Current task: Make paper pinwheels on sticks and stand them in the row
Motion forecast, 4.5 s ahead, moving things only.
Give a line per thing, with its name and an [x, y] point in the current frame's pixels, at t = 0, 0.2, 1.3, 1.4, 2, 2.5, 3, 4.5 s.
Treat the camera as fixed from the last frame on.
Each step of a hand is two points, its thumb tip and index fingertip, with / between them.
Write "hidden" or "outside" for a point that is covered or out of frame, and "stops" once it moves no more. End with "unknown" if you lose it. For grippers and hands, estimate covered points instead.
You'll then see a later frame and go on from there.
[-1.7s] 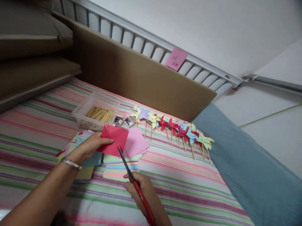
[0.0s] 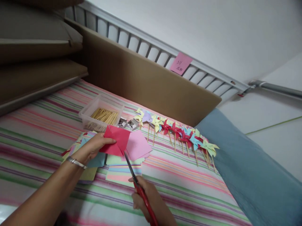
red paper pinwheel square: [117, 140] [120, 148] [125, 143] [121, 141] [117, 141] [117, 141] [115, 142] hidden
red-handled scissors: [138, 186] [154, 182] [145, 174] [140, 180] [132, 183] [131, 182] [130, 182] [170, 216]
left hand: [120, 141]/[118, 140] [121, 149]/[122, 147] [127, 144]/[127, 142] [124, 142]/[123, 139] [120, 142]/[117, 141] stops
right hand: [136, 195]/[130, 181] [145, 182]/[143, 170] [135, 171]/[136, 161] [131, 175]/[130, 167] [123, 183]/[121, 180] [121, 183]/[119, 180] [121, 182]/[119, 180] unknown

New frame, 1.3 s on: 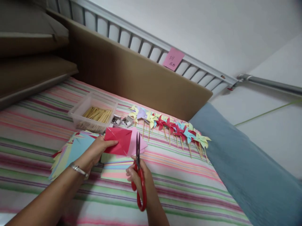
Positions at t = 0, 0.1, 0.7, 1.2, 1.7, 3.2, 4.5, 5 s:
red paper pinwheel square: [118, 141] [114, 139] [109, 138] [109, 139] [107, 139] hidden hidden hidden
red-handled scissors: [139, 169] [134, 176] [127, 179] [125, 178] [124, 178] [163, 205] stops
left hand: [120, 141]/[120, 139] [116, 139]/[116, 136] [112, 140]/[110, 138] [111, 140]/[110, 139] [110, 140]/[108, 139] unknown
right hand: [129, 167]/[131, 157] [124, 172]/[124, 164] [117, 180]/[116, 177] [115, 180]/[114, 177] [115, 179]/[114, 178] unknown

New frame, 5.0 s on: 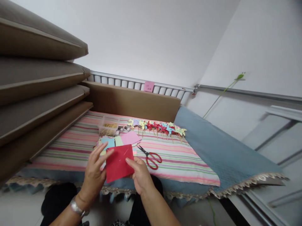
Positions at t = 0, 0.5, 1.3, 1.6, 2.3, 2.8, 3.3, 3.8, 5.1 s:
red paper pinwheel square: [119, 163] [118, 160] [111, 167] [110, 173] [110, 163] [115, 165] [116, 166] [118, 175] [117, 167]
left hand: [109, 160]/[113, 149] [100, 154]/[107, 158] [100, 160]/[103, 159] [110, 170]/[112, 171] [112, 163]/[113, 162] [116, 167]/[117, 167] [117, 166]/[118, 168] [118, 175]/[118, 174] [114, 170]/[117, 169]
right hand: [126, 157]/[124, 157] [125, 154]/[124, 155] [115, 157]/[116, 163] [113, 163]/[113, 165] [118, 175]/[113, 177] [118, 170]/[118, 171] [119, 169]/[119, 171] [120, 171]/[119, 158] [118, 167]/[119, 156]

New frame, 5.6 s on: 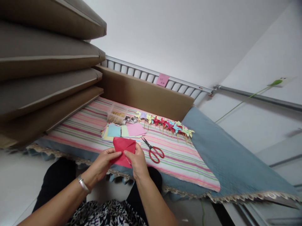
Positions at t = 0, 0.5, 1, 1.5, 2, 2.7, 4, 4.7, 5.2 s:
left hand: [122, 153]/[124, 152] [119, 151]/[118, 152] [122, 154]/[121, 154] [123, 156]/[123, 158] [122, 156]/[123, 157] [124, 157]/[125, 159] [127, 153]/[128, 153] [121, 150]/[120, 151] [123, 154]/[122, 153]
right hand: [124, 151]/[127, 144] [130, 160]/[130, 148] [125, 161]/[122, 162] [125, 158]/[124, 159] [125, 159]/[123, 160] [126, 159]/[124, 160] [126, 150]/[132, 139] [133, 164]/[124, 158] [128, 161]/[125, 160]

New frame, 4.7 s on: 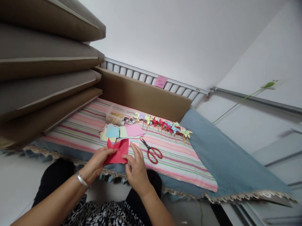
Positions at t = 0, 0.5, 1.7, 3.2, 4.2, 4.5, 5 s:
red paper pinwheel square: [118, 152] [120, 153] [120, 159] [123, 156] [116, 151] [117, 151] [120, 153]
left hand: [119, 150]/[119, 151] [121, 155]/[120, 154] [125, 159]/[124, 158] [125, 154]/[125, 154] unknown
right hand: [131, 164]/[122, 158] [126, 161]/[123, 160] [127, 159]/[125, 157] [125, 152]/[129, 142] [125, 160]/[121, 155] [122, 158]/[120, 158] [125, 156]/[123, 157]

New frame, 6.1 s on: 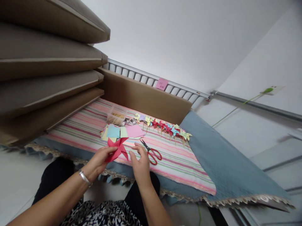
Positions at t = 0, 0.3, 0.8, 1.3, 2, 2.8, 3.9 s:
red paper pinwheel square: [118, 149] [122, 149] [125, 151] [126, 151] [125, 152] [112, 123] [121, 119]
left hand: [119, 148]/[118, 149] [123, 150]/[123, 152] [128, 151]/[126, 155] [127, 151]/[125, 155] [128, 152]/[126, 157] [114, 123]/[110, 125] [120, 117]/[122, 119]
right hand: [131, 152]/[132, 149] [124, 159]/[122, 157] [126, 158]/[125, 155] [125, 157]/[125, 155] [125, 157]/[124, 157] [135, 134]/[133, 135] [130, 122]/[131, 121]

